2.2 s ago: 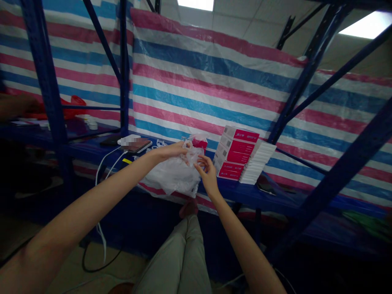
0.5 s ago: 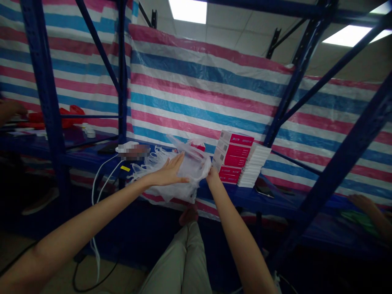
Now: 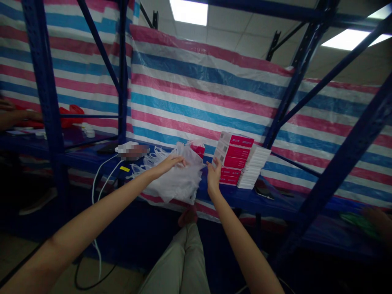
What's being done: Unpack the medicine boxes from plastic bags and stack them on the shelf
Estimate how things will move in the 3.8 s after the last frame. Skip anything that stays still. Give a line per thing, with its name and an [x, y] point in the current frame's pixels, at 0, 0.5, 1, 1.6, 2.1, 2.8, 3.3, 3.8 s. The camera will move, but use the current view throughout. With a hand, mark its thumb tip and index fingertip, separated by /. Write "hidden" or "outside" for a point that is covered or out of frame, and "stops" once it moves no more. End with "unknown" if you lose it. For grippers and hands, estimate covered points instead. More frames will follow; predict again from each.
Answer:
translucent white plastic bag: [189, 166] [186, 170] [183, 168] [183, 171] [183, 149] [175, 170] stops
left hand: [185, 158]/[185, 167] [180, 153]/[176, 159] [175, 154]/[182, 154] [174, 155]/[184, 153] [156, 107]/[162, 103] [156, 165]/[163, 153] [196, 186]/[195, 184] [189, 179]/[195, 172]
right hand: [209, 162]/[212, 156] [201, 161]/[201, 155] [197, 160]/[197, 154] [198, 160]/[199, 156] [219, 135]/[218, 138] [199, 158]/[198, 158] [198, 161]/[197, 161] [199, 159]/[199, 155]

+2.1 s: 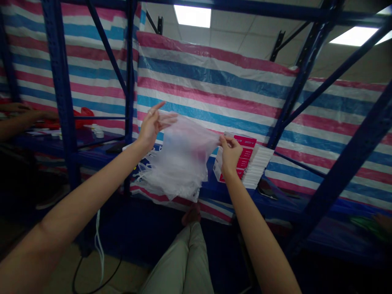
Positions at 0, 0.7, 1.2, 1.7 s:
translucent white plastic bag: [187, 149] [179, 169] stops
left hand: [162, 110]/[167, 106] [161, 164]/[168, 152] [198, 185]/[198, 183] [192, 178]/[198, 171]
right hand: [221, 136]/[220, 138] [202, 158]/[201, 158] [201, 161]/[200, 162] [202, 159]/[202, 155]

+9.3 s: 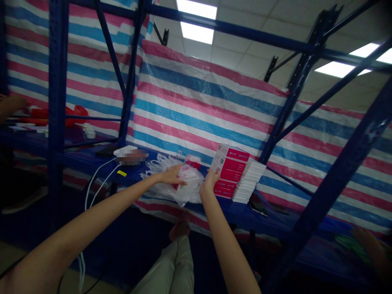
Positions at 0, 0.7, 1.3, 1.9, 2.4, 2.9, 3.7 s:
translucent white plastic bag: [190, 183] [185, 182] [184, 182] [186, 189] [185, 188] [181, 185] [178, 188]
left hand: [186, 182]/[184, 164] [174, 168]/[172, 166] [167, 170]/[166, 169] [171, 184]/[177, 179] [170, 173]/[172, 168] [166, 171]/[166, 170] [164, 176]/[171, 171]

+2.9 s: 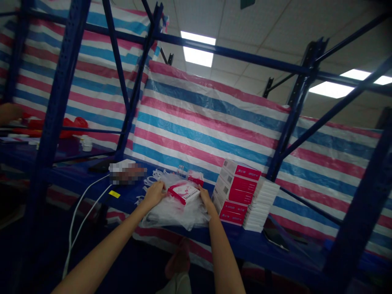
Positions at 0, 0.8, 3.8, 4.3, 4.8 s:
red and white medicine box: [184, 193] [182, 193] [212, 153] [283, 129] [248, 166]
translucent white plastic bag: [183, 207] [178, 211] [186, 200] stops
left hand: [165, 191]/[166, 189] [163, 196]/[172, 190] [213, 157]/[201, 139] [270, 137]/[257, 120] unknown
right hand: [198, 186]/[195, 189] [192, 187]/[192, 187] [214, 156]/[212, 139] [285, 140]/[289, 125] [251, 163]/[252, 157]

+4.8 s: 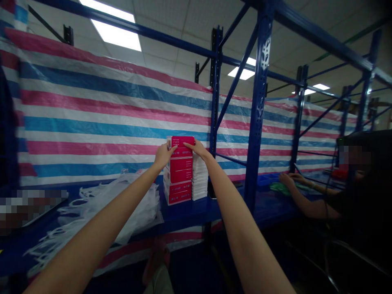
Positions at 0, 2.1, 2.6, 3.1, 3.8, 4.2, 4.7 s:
translucent white plastic bag: [126, 204] [126, 204] [126, 204] [126, 204] [118, 208] [112, 202] [107, 202]

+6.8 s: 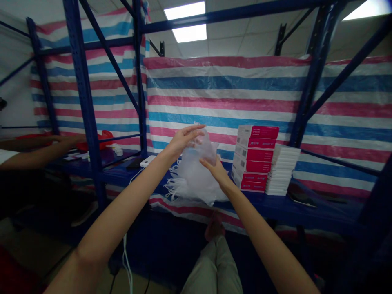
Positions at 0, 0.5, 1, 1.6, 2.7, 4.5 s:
translucent white plastic bag: [200, 162] [202, 162] [210, 171] [205, 168] [207, 181] [207, 181]
left hand: [203, 134]/[205, 127] [187, 152]/[184, 146] [196, 165]/[194, 163] [202, 152]/[195, 151] [191, 207]/[186, 204] [203, 166]/[201, 155]
right hand: [203, 159]/[207, 149] [210, 149]/[211, 156] unknown

